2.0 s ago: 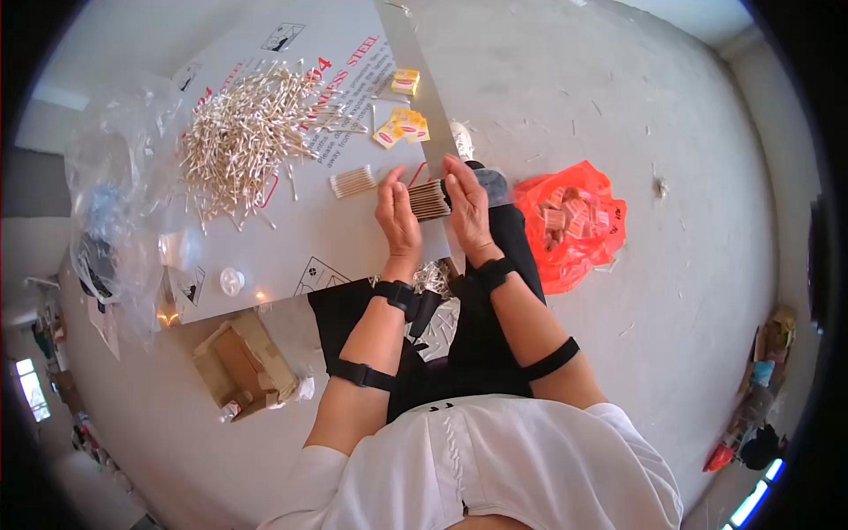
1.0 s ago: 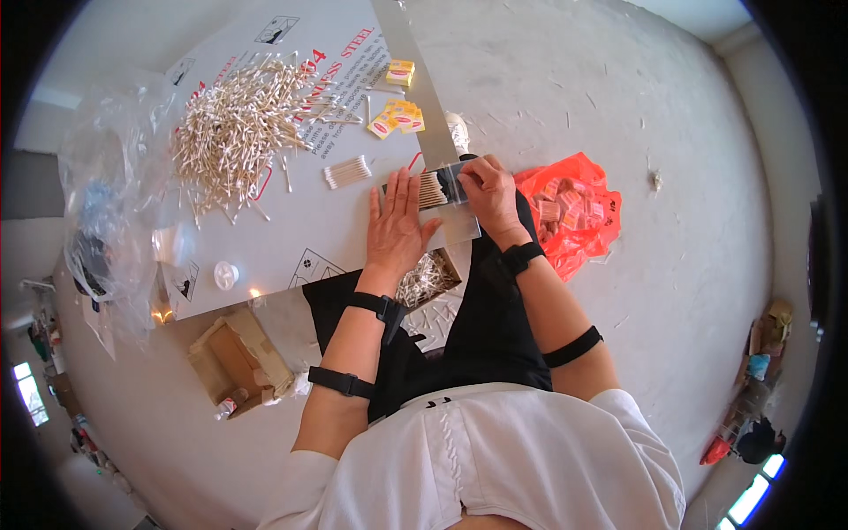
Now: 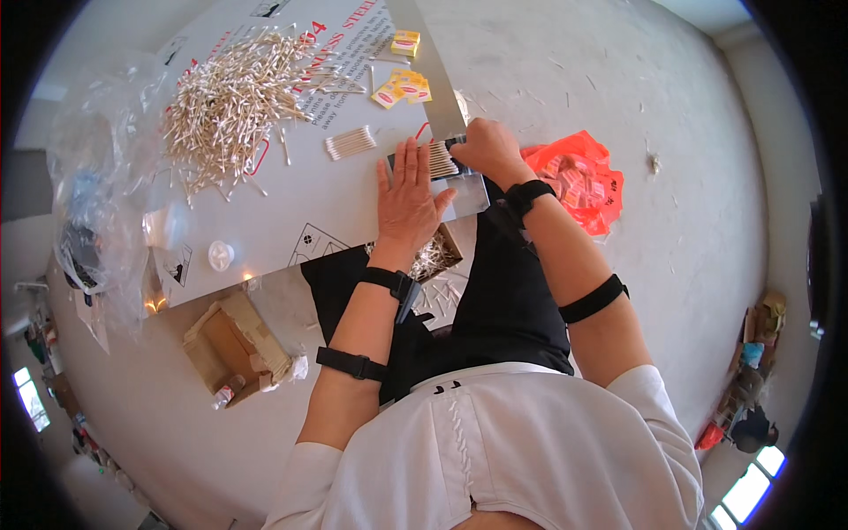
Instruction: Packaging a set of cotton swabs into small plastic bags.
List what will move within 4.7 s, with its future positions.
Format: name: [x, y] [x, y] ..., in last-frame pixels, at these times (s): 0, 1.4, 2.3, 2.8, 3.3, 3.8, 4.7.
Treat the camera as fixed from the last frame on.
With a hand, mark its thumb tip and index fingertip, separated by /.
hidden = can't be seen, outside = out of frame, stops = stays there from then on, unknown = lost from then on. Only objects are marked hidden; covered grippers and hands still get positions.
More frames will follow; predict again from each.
small clear plastic bag: [460, 152] [490, 149] [488, 144] [487, 145] [488, 143] [488, 143] [491, 149]
dark flat packing card: hidden [424, 161] [429, 164] [426, 171] [426, 172] stops
right hand: [463, 148]/[470, 142] [512, 156]/[516, 162] [469, 138]/[468, 141] [464, 142]/[465, 143] [461, 143]/[465, 143] [461, 144]/[463, 144] [476, 190]/[477, 183]

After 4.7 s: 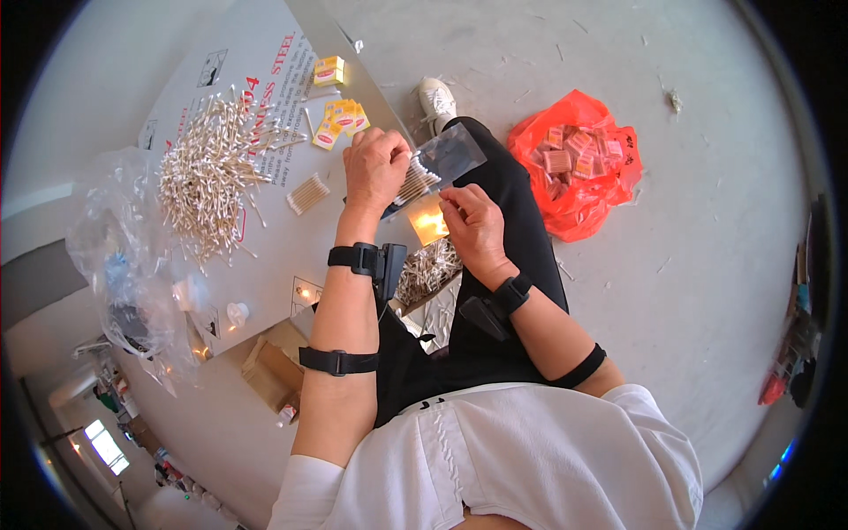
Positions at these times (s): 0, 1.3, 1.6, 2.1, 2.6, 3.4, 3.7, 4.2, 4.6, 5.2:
small clear plastic bag: [453, 154] hidden hidden hidden [435, 160] [450, 150] stops
dark flat packing card: [394, 205] [370, 199] [366, 201] [367, 201] [368, 198] [363, 196] [361, 197] stops
left hand: [404, 154]/[403, 155] [402, 235]/[357, 200] [415, 241]/[371, 208] [421, 243]/[367, 213] [409, 237]/[370, 207] [386, 217]/[385, 216] [386, 220]/[386, 216] [390, 206]/[394, 199] [400, 218]/[392, 198] [428, 219]/[397, 176]
right hand: [446, 204]/[446, 196] [439, 185]/[410, 150] [436, 190]/[408, 154] [435, 190]/[408, 153] [440, 181]/[428, 158] [434, 173]/[437, 183] [432, 174]/[435, 182] [435, 167]/[437, 182] [434, 165]/[438, 175] [431, 169]/[429, 171]

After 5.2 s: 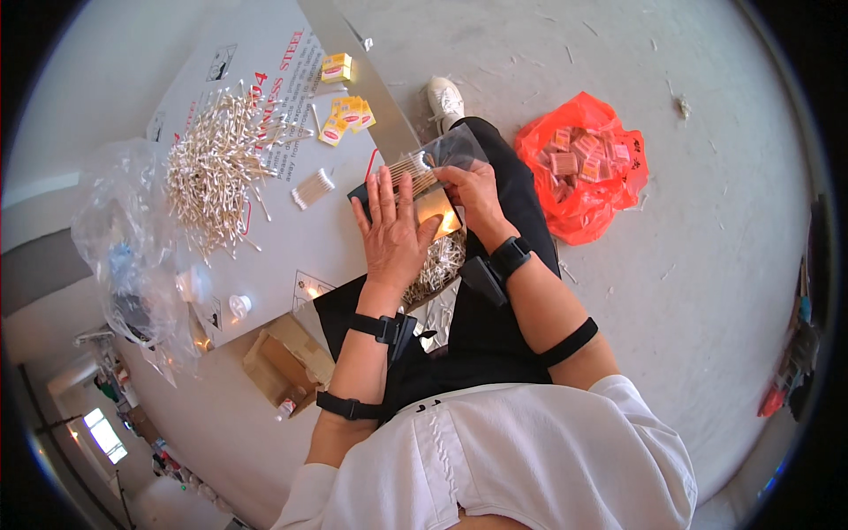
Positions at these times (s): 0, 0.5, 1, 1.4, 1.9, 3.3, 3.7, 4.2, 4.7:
dark flat packing card: [360, 197] [361, 201] [382, 195] hidden hidden [358, 201] stops
left hand: [432, 217]/[401, 174] [442, 209]/[404, 166] [357, 172]/[342, 150] [398, 183]/[383, 161] [419, 195]/[372, 160] [439, 199]/[394, 156] unknown
right hand: [436, 167]/[433, 169] [433, 165]/[430, 162] [429, 160]/[427, 161] [433, 161]/[428, 165] [433, 161]/[428, 163] [446, 164]/[444, 166] [427, 145]/[431, 148] [436, 153]/[433, 158] [438, 149]/[433, 158]

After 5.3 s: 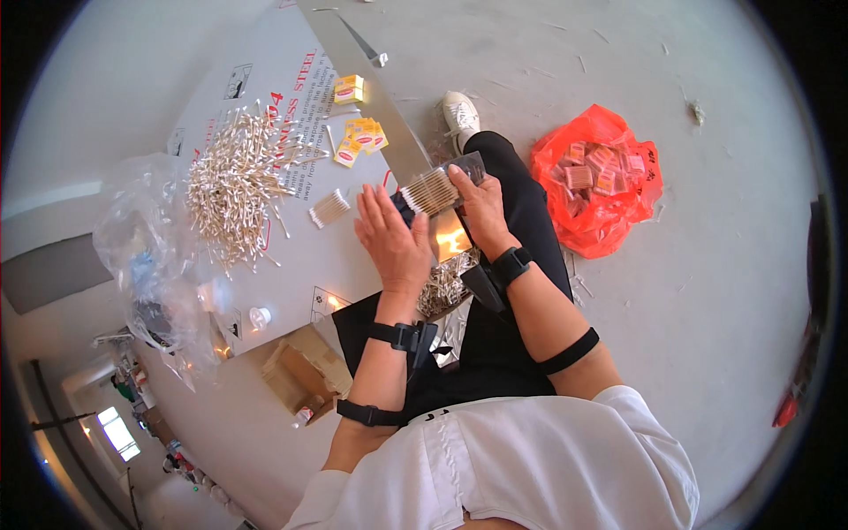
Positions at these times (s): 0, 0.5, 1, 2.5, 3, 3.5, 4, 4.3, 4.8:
dark flat packing card: [400, 208] [391, 219] [401, 224] [393, 212] [387, 214] [390, 211] [391, 217] [375, 222] [359, 222]
yellow paper label: [346, 155] [350, 153] [396, 199] [428, 198] stops
left hand: [424, 214]/[378, 186] [353, 164]/[335, 158] [398, 203]/[394, 212] [407, 241]/[389, 217] [436, 259]/[413, 223] [427, 237]/[389, 205] [335, 228]/[310, 205] [305, 241]/[293, 239] [308, 213]/[303, 213]
right hand: [450, 169]/[444, 179] [456, 169]/[448, 180] [448, 171]/[445, 179] [452, 178]/[451, 185] [452, 180]/[447, 184] [452, 179]/[450, 187] [450, 203]/[451, 197] [379, 226]/[382, 223] [374, 231]/[373, 227]

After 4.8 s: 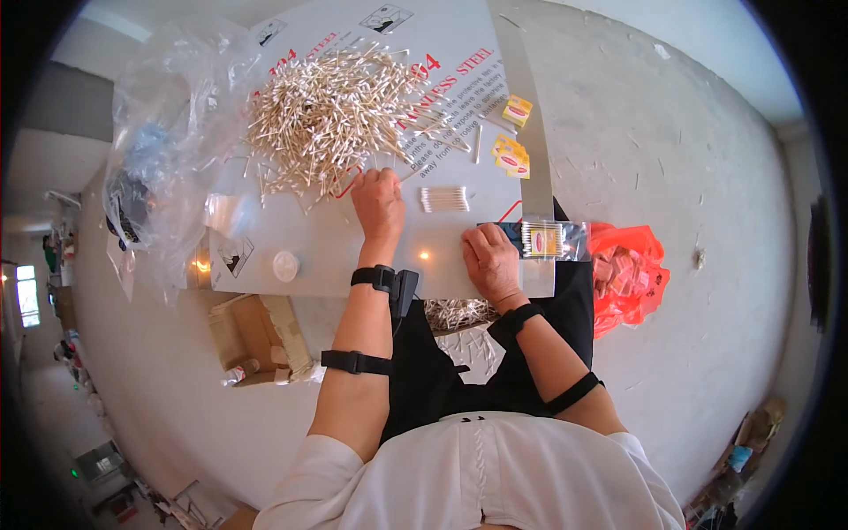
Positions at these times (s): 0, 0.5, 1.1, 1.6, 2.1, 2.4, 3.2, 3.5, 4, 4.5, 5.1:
small row of cotton swabs: [444, 199] [444, 199] [444, 199] [444, 199] [444, 199] [444, 199] [444, 199] [444, 199] [444, 199] [444, 199] [461, 199]
single cotton swab: hidden hidden [395, 175] [418, 275] hidden hidden hidden hidden hidden hidden hidden
single cotton swab: hidden hidden hidden [420, 243] [421, 245] [435, 243] [460, 259] hidden hidden hidden hidden
left hand: [393, 186]/[391, 183] [391, 166]/[383, 170] [389, 190]/[391, 199] [404, 286]/[399, 290] [418, 296]/[411, 293] [423, 318]/[416, 315] [435, 262]/[435, 262] [442, 301]/[434, 302] [354, 216]/[347, 220] [419, 176]/[415, 176] [445, 186]/[441, 170]
right hand: [468, 240]/[471, 237] [465, 242]/[468, 242] [467, 242]/[471, 240] [464, 239]/[469, 238] [428, 250]/[435, 246] [448, 247]/[452, 242] [488, 260]/[488, 256] [488, 256]/[488, 253] [485, 259]/[486, 256] stops

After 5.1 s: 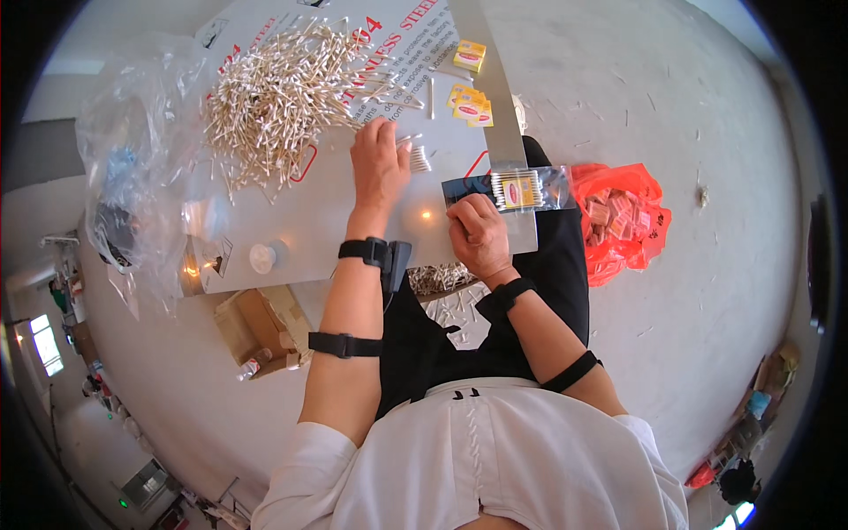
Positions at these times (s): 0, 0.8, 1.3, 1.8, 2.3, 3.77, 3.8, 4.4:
small row of cotton swabs: [417, 160] [427, 191] [422, 190] stops
few loose cotton swabs: hidden hidden hidden [425, 125] [404, 141] [405, 138] [404, 139] [414, 169]
left hand: [407, 147]/[401, 132] [422, 203]/[413, 168] [407, 113]/[410, 107] [427, 128]/[419, 125] [392, 145]/[385, 144] [400, 143]/[395, 138] [401, 143]/[397, 138] [384, 197]/[377, 176]
right hand: [457, 221]/[455, 216] [457, 217]/[454, 214] [454, 224]/[453, 217] [456, 223]/[454, 217] [454, 224]/[452, 217] [409, 163]/[405, 156] [408, 162]/[404, 156] [453, 155]/[444, 137]

